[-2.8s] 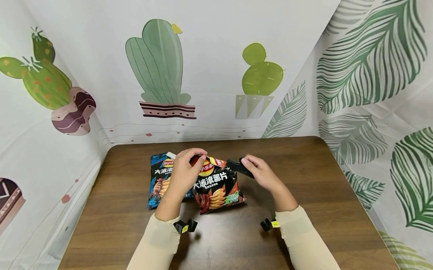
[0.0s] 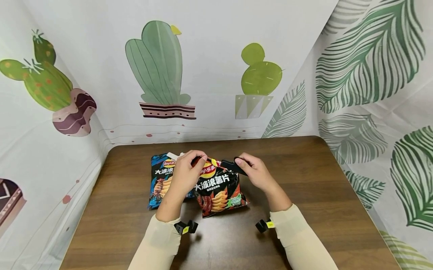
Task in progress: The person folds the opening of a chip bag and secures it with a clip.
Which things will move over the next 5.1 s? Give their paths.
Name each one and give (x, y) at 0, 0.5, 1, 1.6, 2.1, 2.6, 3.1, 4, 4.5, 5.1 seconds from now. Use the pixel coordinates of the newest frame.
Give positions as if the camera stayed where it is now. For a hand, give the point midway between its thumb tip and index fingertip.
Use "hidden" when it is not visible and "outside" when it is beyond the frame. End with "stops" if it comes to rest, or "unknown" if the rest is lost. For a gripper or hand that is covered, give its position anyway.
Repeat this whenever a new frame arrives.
black bag clip: (234, 167) (232, 166) (231, 166) (229, 165) (227, 164) (225, 164) (222, 163) (220, 162) (220, 163) (224, 163)
right hand: (239, 165) (237, 164) (235, 163) (234, 163) (232, 162) (230, 162) (228, 161) (225, 162) (226, 162) (231, 161)

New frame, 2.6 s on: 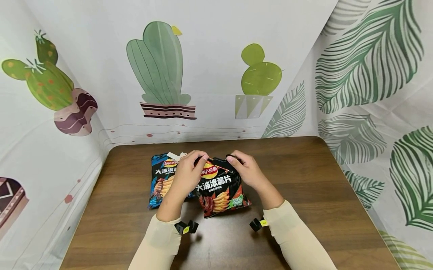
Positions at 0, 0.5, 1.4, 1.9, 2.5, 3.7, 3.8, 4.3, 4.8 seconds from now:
black and red chip bag: (220, 187) (220, 188) (220, 188) (220, 188) (220, 186) (222, 178) (223, 178) (226, 176) (226, 176)
black bag clip: (225, 164) (222, 163) (220, 162) (220, 163) (224, 163) (235, 158) (236, 158) (238, 158) (240, 157)
left hand: (209, 157) (210, 157) (211, 156) (209, 154) (202, 152) (196, 156) (197, 158) (206, 167) (211, 174)
right hand: (230, 162) (228, 161) (225, 161) (226, 161) (231, 161) (241, 156) (241, 155) (244, 154) (246, 153)

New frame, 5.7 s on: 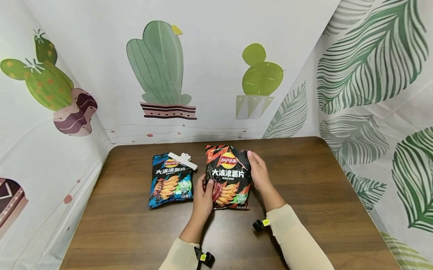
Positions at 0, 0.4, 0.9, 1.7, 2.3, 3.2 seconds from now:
right hand: (248, 152) (248, 154) (244, 162) (246, 164) stops

